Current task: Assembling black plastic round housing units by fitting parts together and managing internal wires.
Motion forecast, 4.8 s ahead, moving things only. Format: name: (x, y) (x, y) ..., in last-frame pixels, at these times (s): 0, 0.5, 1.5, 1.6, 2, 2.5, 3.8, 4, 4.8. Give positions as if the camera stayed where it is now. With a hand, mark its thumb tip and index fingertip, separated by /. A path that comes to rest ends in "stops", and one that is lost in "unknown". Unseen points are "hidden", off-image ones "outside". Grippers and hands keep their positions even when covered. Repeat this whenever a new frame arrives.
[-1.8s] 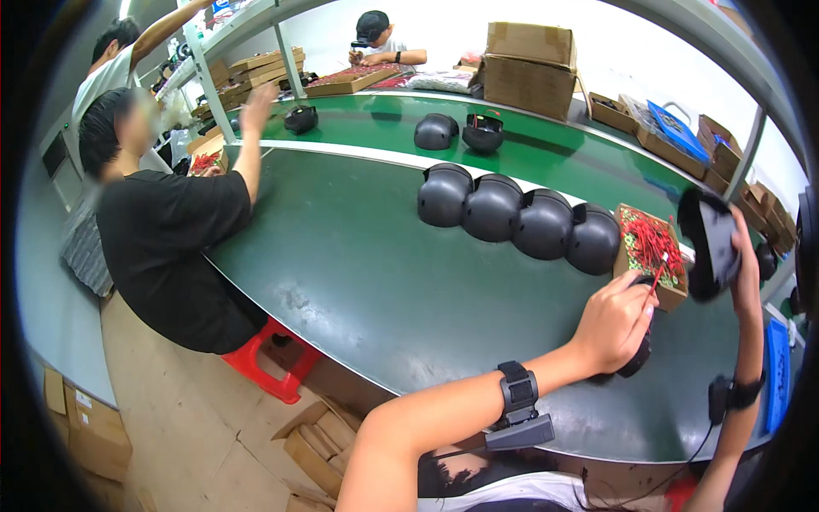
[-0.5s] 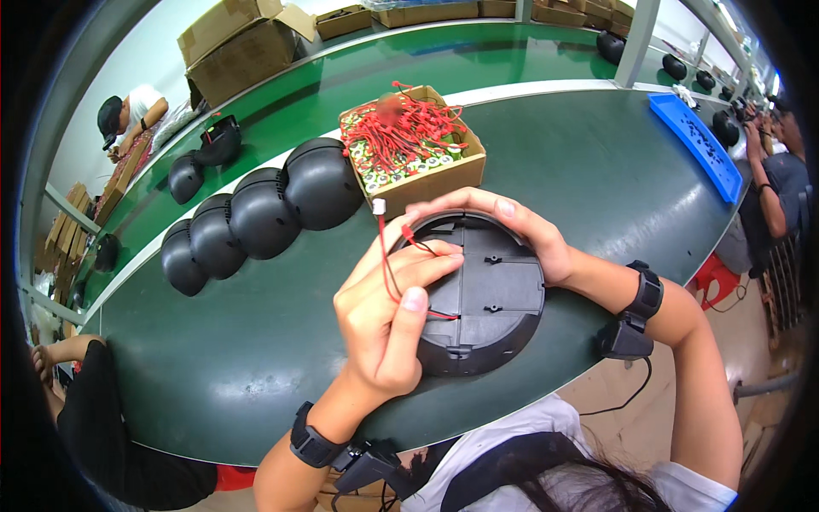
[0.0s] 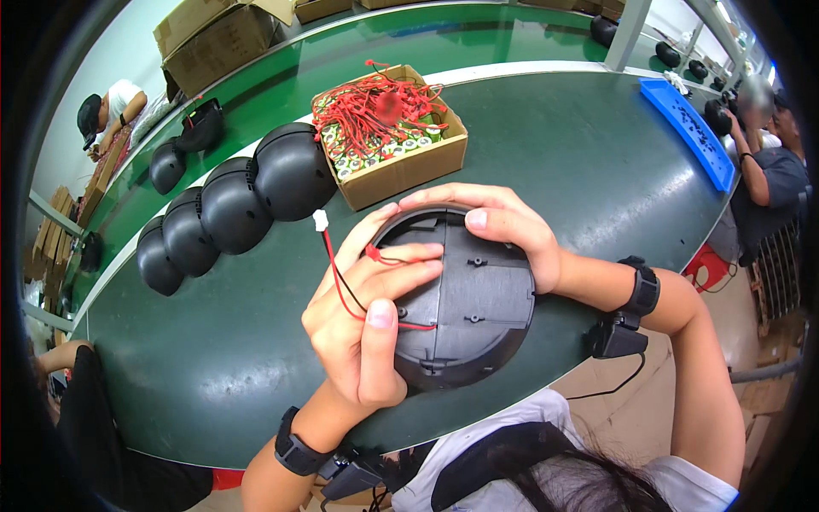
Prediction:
black half shell with wires: (407, 300) (409, 249) (419, 182) (435, 138) (420, 35) (381, 39) (419, 25) stops
black half shell cover: (486, 297) (490, 266) (500, 199) (515, 157) (458, 39) (411, 37) (452, 26) stops
black half shell with wires: (201, 128) (201, 128) (201, 128) (201, 128) (201, 128) (201, 128) (336, 153) (403, 233) (394, 253)
left hand: (385, 296)/(427, 256) (327, 295)/(328, 183) (374, 242)/(347, 174) (356, 235)/(365, 189) (413, 253)/(396, 279) (440, 277)/(414, 298) (226, 241)/(232, 194) (299, 225)/(308, 181) (418, 285)/(396, 224)
right hand: (470, 221)/(410, 207) (495, 185)/(437, 155) (507, 111)/(459, 122) (524, 82)/(480, 93) (475, 8)/(472, 20) (425, 8)/(433, 16) (324, 237)/(359, 192) (399, 333)/(438, 298) (433, 226)/(408, 163)

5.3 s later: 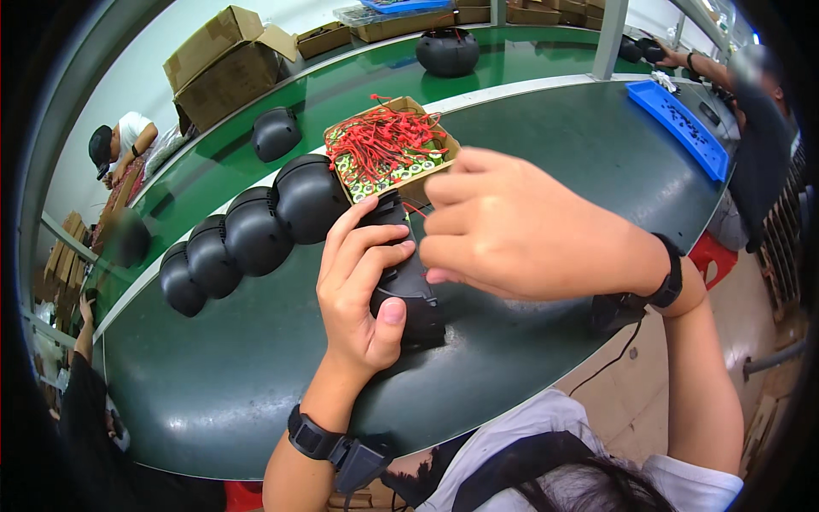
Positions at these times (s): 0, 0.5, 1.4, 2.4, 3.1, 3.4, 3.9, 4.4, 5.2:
black half shell with wires: (407, 284) (417, 289) (415, 263) (458, 278) (443, 281) (380, 281) (315, 246) (312, 240) (443, 281)
black half shell cover: (275, 133) (275, 133) (275, 133) (275, 133) (275, 133) (275, 133) (275, 133) (389, 94) (564, 206)
left hand: (418, 294)/(408, 246) (408, 270)/(420, 251) (360, 267)/(396, 242) (414, 284)/(440, 237) (394, 269)/(438, 236) (311, 260)/(371, 216) (250, 234)/(294, 204) (270, 241)/(304, 208) (386, 264)/(427, 240)
right hand: (448, 273)/(464, 256) (398, 261)/(407, 194) (458, 191)/(451, 188) (468, 242)/(428, 183) (448, 238)/(428, 204) (393, 182)/(368, 130) (321, 88)/(333, 71) (352, 89)/(364, 70) (588, 168)/(561, 151)

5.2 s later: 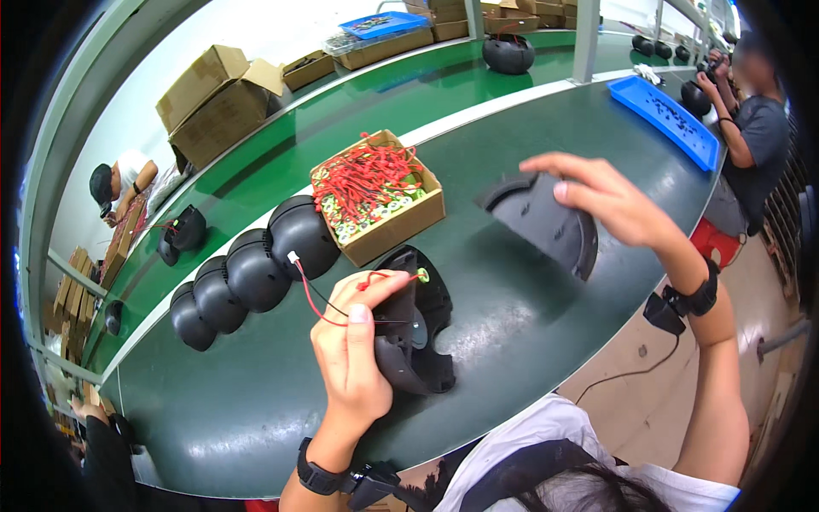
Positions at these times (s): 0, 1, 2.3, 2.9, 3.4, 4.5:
black half shell with wires: (412, 323) (431, 343) (439, 343) (460, 343) (443, 344) (417, 343)
black half shell cover: (544, 224) (500, 319) (517, 319) (521, 325) (522, 323) (494, 336)
left hand: (363, 307)/(403, 279) (425, 345)/(431, 291) (439, 342)/(453, 303) (453, 345)/(473, 306) (437, 346)/(452, 307) (438, 382)/(401, 276)
right hand: (559, 188)/(533, 173) (470, 302)/(429, 265) (475, 298)/(445, 263) (473, 292)/(459, 261) (499, 306)/(439, 257) (474, 291)/(419, 273)

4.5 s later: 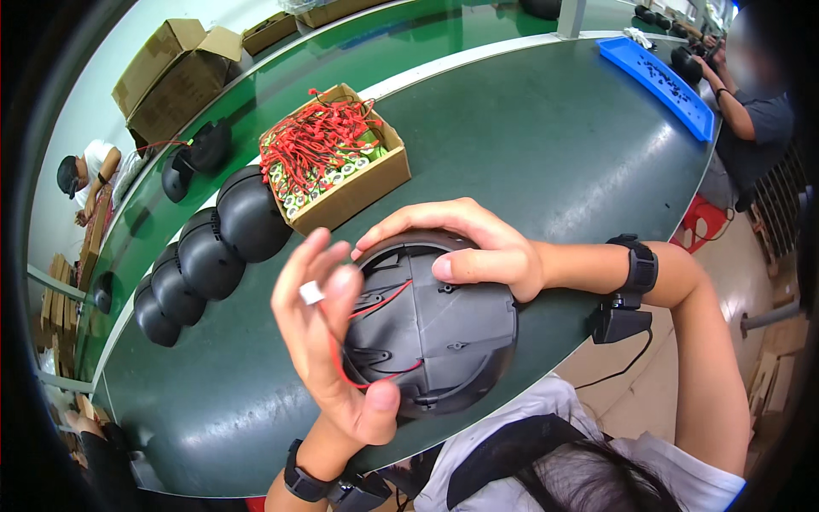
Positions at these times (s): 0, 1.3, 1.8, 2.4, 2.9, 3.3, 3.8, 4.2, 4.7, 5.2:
black half shell with wires: (381, 326) (366, 40) (378, 26) stops
black half shell cover: (467, 323) (391, 34) (417, 21) stops
black half shell with wires: (209, 147) (209, 147) (221, 118) (208, 232) (310, 339) (343, 319) (330, 341) (336, 344) (330, 335) (328, 321)
left hand: (397, 392)/(347, 262) (403, 338)/(400, 320) (393, 325)/(403, 312) (234, 328)/(199, 245) (354, 294)/(296, 209) (320, 288)/(312, 215) (373, 306)/(325, 228) (341, 300)/(327, 239) (345, 299)/(333, 223) (346, 297)/(330, 213)
right hand: (442, 271)/(376, 251) (393, 6)/(412, 1) (282, 111)/(265, 104) (345, 238)/(355, 203) (435, 367)/(425, 336) (417, 300)/(414, 279) (391, 307)/(396, 299) (289, 270)/(243, 235) (389, 220)/(391, 206) (307, 218)/(312, 203)

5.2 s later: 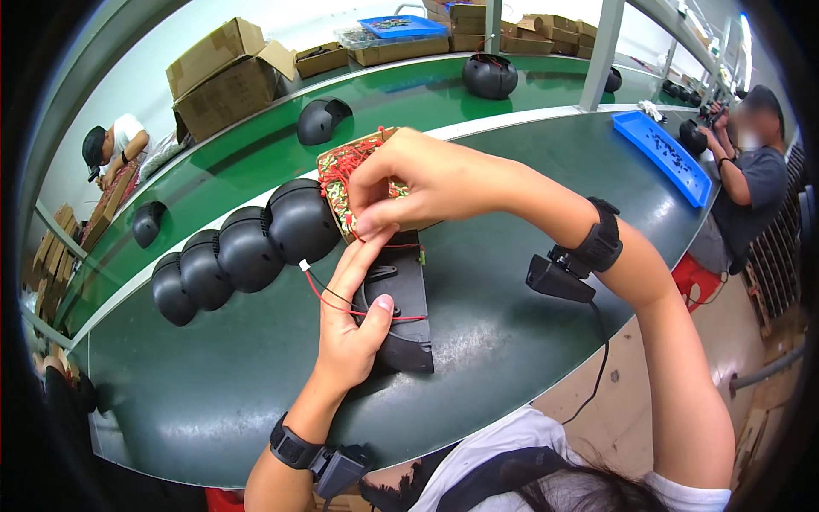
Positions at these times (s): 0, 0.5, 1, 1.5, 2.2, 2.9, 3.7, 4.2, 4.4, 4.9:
black half shell with wires: (397, 305) (404, 299) (395, 298) (401, 307) (403, 305) (406, 302) (404, 306) (398, 316) (401, 324) (398, 328)
black half shell cover: (322, 122) (322, 122) (322, 122) (322, 122) (322, 122) (322, 122) (322, 122) (322, 122) (423, 82) (424, 86)
left hand: (390, 303)/(390, 230) (393, 300)/(369, 213) (375, 293)/(358, 219) (384, 299)/(399, 265) (380, 301)/(390, 264) (389, 306)/(414, 273) (392, 326)/(418, 285) (400, 337)/(417, 295) (401, 345)/(421, 302) (402, 342)/(420, 305)
right hand: (371, 230)/(375, 219) (428, 246)/(422, 222) (451, 243)/(449, 242) (406, 265)/(400, 253) (383, 275)/(357, 253) (429, 276)/(387, 224) (423, 275)/(393, 239) (412, 77)/(411, 58) (396, 90)/(395, 68) (424, 118)/(408, 90)

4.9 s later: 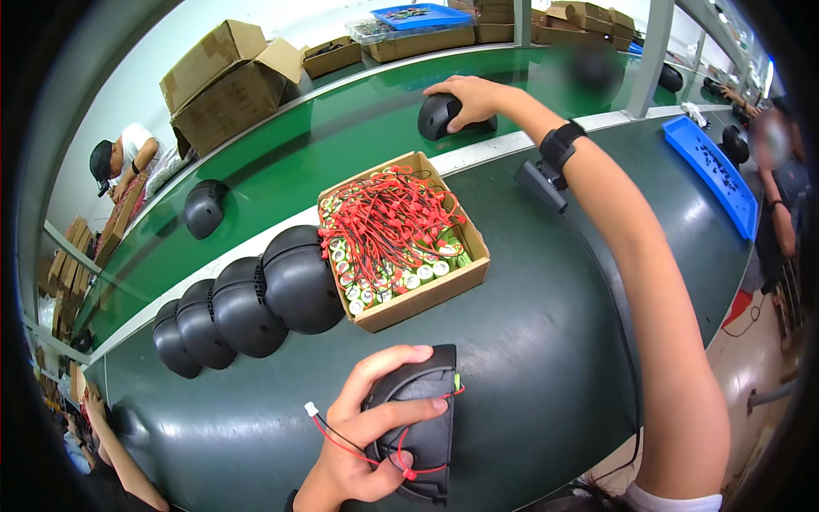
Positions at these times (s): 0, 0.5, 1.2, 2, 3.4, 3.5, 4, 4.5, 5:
black half shell with wires: (415, 425) (418, 423) (424, 424) (441, 444) (443, 440) (444, 438) (447, 460) (440, 460) (442, 406)
black half shell cover: (448, 115) (567, 214) (500, 422) (521, 438) (521, 434) (521, 434) (515, 448) (515, 450) (533, 424)
left hand: (417, 459)/(441, 407) (411, 432)/(437, 393) (428, 444)/(439, 387) (442, 470)/(462, 420) (436, 456)/(468, 404) (436, 454)/(472, 413) (429, 450)/(434, 436) (423, 434)/(427, 424) (374, 459)/(397, 330)
right hand: (449, 128)/(429, 93) (557, 139)/(534, 107) (481, 385)/(461, 316) (516, 404)/(453, 354) (513, 399)/(450, 352) (513, 397)/(450, 352) (494, 417)/(433, 378) (500, 417)/(436, 381) (523, 333)/(467, 313)

